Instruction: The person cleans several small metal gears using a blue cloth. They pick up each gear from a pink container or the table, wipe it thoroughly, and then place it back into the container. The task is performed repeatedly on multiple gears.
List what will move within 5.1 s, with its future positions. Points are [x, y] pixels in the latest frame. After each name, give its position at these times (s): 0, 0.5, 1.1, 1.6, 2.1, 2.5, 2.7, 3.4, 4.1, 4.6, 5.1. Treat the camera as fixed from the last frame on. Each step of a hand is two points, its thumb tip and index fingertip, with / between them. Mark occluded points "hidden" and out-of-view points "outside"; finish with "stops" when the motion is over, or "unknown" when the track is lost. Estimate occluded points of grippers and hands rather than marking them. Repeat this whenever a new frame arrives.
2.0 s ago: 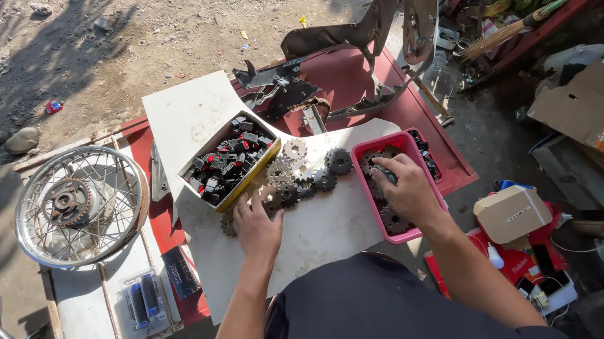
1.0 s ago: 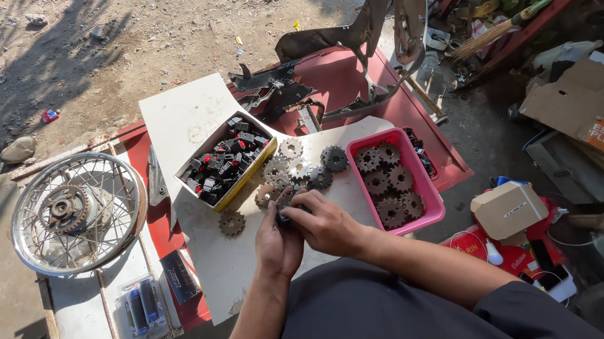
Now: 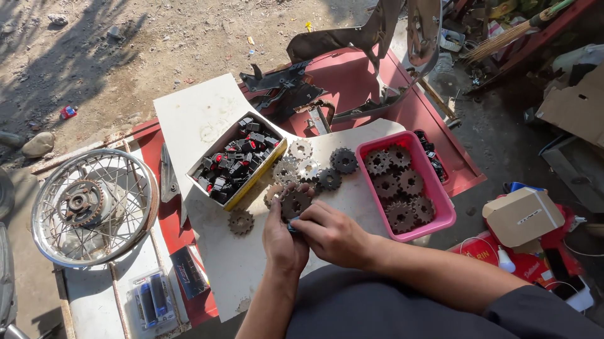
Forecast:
blue cloth: [294, 227] [306, 222] [306, 239] [313, 199] [331, 224] [334, 202] [304, 230] [374, 218] [406, 187] [380, 188] [314, 199]
brown metal gear: [296, 203] [309, 230] [307, 224] [309, 218] [302, 208] [309, 215] [306, 211] [350, 200] [386, 190] stops
brown metal gear: [275, 196] [275, 196] [275, 196] [275, 196] [275, 196] [275, 196] [275, 196] [275, 196] [275, 196] [272, 187] [290, 212]
left hand: [272, 201]/[292, 186] [290, 213]/[307, 204] [274, 213]/[312, 207] [274, 203]/[312, 196] [282, 192]/[301, 185] [284, 199]/[311, 187] [281, 196]/[310, 183] [333, 178]/[356, 175] [384, 203]/[377, 183] [302, 205]/[280, 178] [274, 203]/[289, 193]
right hand: [300, 223]/[292, 223] [312, 221]/[303, 218] [309, 236]/[304, 234] [316, 198]/[313, 196] [315, 222]/[313, 208] [321, 207]/[318, 194] [312, 240]/[300, 227] [358, 202]/[356, 200] [399, 185]/[398, 181] [369, 179]/[369, 168] [309, 199]/[305, 177]

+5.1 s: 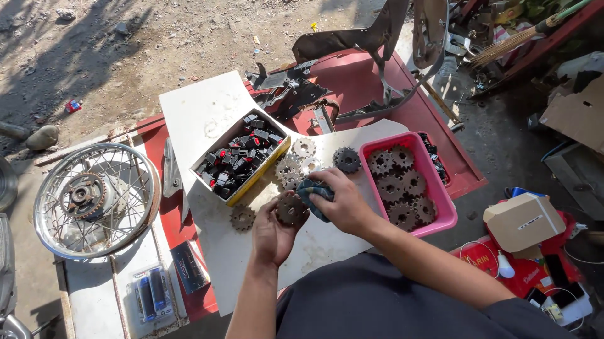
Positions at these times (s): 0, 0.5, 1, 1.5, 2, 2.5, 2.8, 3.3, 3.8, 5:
blue cloth: [315, 197] [291, 205] [298, 227] [297, 225] [311, 204] [315, 207] [372, 235] [419, 197] [411, 190] [309, 201]
brown metal gear: [291, 209] [293, 215] [289, 212] [298, 213] [307, 220] [315, 208] [353, 205] [387, 159] [381, 164] [381, 164]
black metal gear: [292, 189] [292, 189] [292, 189] [292, 189] [292, 189] [292, 189] [292, 189] [292, 189] [292, 189] [301, 204]
left hand: [275, 200]/[290, 190] [268, 195]/[301, 187] [261, 202]/[284, 191] [277, 199]/[304, 193] [290, 205]/[310, 193] [298, 192]/[322, 184] [331, 184]/[352, 184] [393, 180]/[390, 164] [380, 180]/[378, 160] [282, 196]/[302, 184]
right hand: [310, 196]/[307, 174] [292, 214]/[284, 210] [302, 228]/[294, 228] [305, 224]/[295, 223] [317, 200]/[309, 199] [315, 213]/[304, 214] [358, 209]/[359, 222] [420, 177]/[413, 179] [404, 170]/[401, 164] [309, 201]/[304, 199]

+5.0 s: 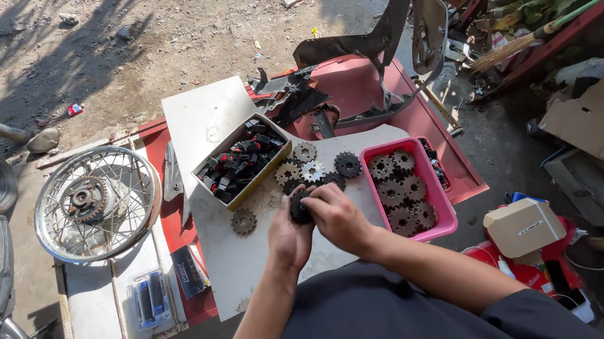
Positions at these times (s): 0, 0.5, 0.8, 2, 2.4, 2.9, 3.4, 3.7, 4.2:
blue cloth: [308, 203] [303, 199] [333, 203] [307, 193] [307, 210] [384, 231] [471, 218] [441, 211] [341, 216]
black metal gear: [301, 206] [306, 211] [298, 206] [315, 215] [313, 217] [359, 210] [414, 188] stops
left hand: [282, 198]/[301, 187] [284, 201]/[308, 191] [275, 193]/[292, 190] [300, 203]/[318, 192] [290, 193]/[318, 179] [357, 199]/[355, 190] [410, 193]/[405, 174] [409, 204]/[404, 179] [312, 202]/[309, 185]
right hand: [308, 203]/[302, 201] [307, 191]/[303, 190] [326, 197]/[321, 191] [313, 200]/[302, 192] [307, 219]/[298, 204] [373, 211]/[368, 215] [467, 198]/[466, 200] [438, 199]/[436, 196] [329, 212]/[324, 202]

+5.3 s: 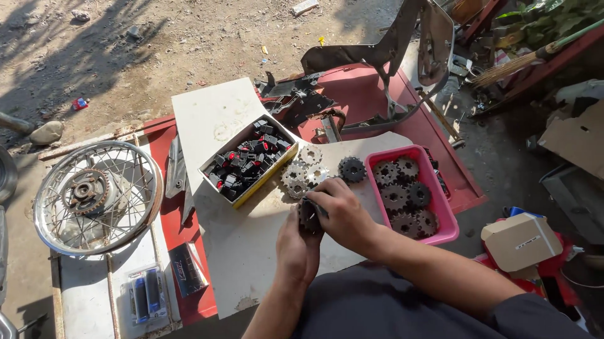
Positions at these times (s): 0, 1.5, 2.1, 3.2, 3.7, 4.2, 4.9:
blue cloth: [316, 205] [334, 203] [323, 236] [416, 235] [481, 242] [464, 228] [357, 204]
brown metal gear: [309, 218] [324, 246] [310, 219] [387, 214] [418, 216] [411, 218] [403, 220]
left hand: [290, 210]/[310, 203] [290, 221]/[321, 218] [285, 200]/[310, 193] [381, 214]/[375, 201] [424, 231]/[422, 207] [426, 217]/[421, 201] [310, 184]/[297, 177]
right hand: [317, 209]/[307, 195] [330, 202]/[322, 190] [321, 237]/[311, 231] [400, 217]/[396, 218] [476, 221]/[473, 220] [455, 209]/[453, 207] [346, 201]/[344, 195]

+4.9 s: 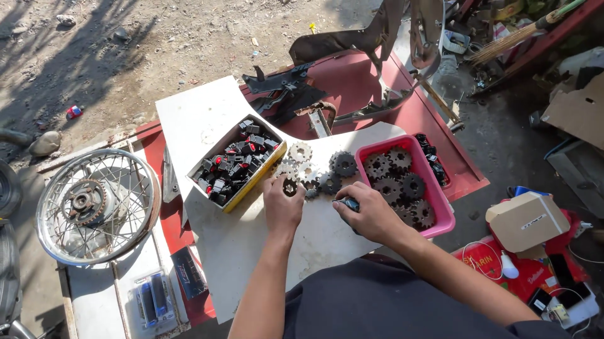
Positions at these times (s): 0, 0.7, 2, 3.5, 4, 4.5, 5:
blue cloth: [349, 206] [302, 203] [350, 215] [393, 163] [344, 218] [358, 207] [302, 221]
dark metal gear: [290, 186] [304, 215] [334, 209] [375, 163] stops
shiny metal gear: [309, 172] [309, 172] [309, 172] [309, 172] [311, 176] [313, 180] [303, 231]
left hand: [302, 187]/[288, 179] [287, 204]/[303, 199] [323, 177]/[341, 185] [368, 173]/[362, 158] [312, 177]/[320, 161] [312, 187]/[317, 157] [289, 217]/[311, 204]
right hand: [337, 204]/[335, 198] [313, 202]/[301, 195] [340, 216]/[339, 208] [388, 161]/[387, 153] [334, 220]/[331, 211] [344, 199]/[341, 188] [311, 228]/[295, 218]

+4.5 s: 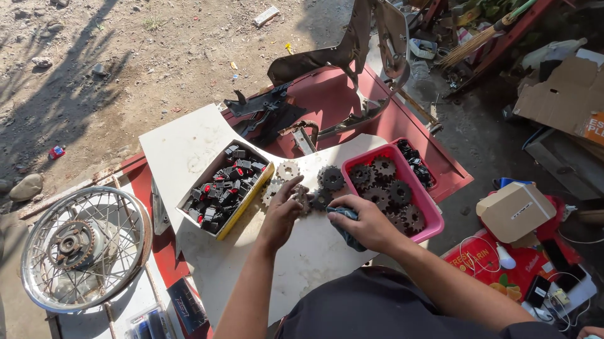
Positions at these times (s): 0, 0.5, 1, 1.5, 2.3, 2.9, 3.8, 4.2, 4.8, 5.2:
blue cloth: [346, 224] [292, 243] [296, 235] [291, 236] [289, 252] [297, 254] [295, 243] [295, 248] [318, 268] [319, 255]
shiny metal gear: [300, 201] [295, 253] [296, 250] [297, 252] [289, 258] [287, 247] stops
left hand: [299, 207]/[302, 177] [279, 240]/[300, 224] [279, 240]/[297, 221] [281, 240]/[300, 230] [271, 242]/[293, 226] [266, 243]/[285, 223] [274, 242]/[292, 224] [268, 239]/[287, 221] [282, 247]/[293, 225] [260, 233]/[277, 234]
right hand: [333, 218]/[328, 206] [302, 250]/[285, 241] [303, 239]/[292, 225] [297, 248]/[287, 235] [295, 262]/[282, 248] [299, 262]/[287, 248] [297, 256]/[285, 243] [297, 259]/[284, 247] [300, 253]/[291, 253] [308, 241]/[301, 236]

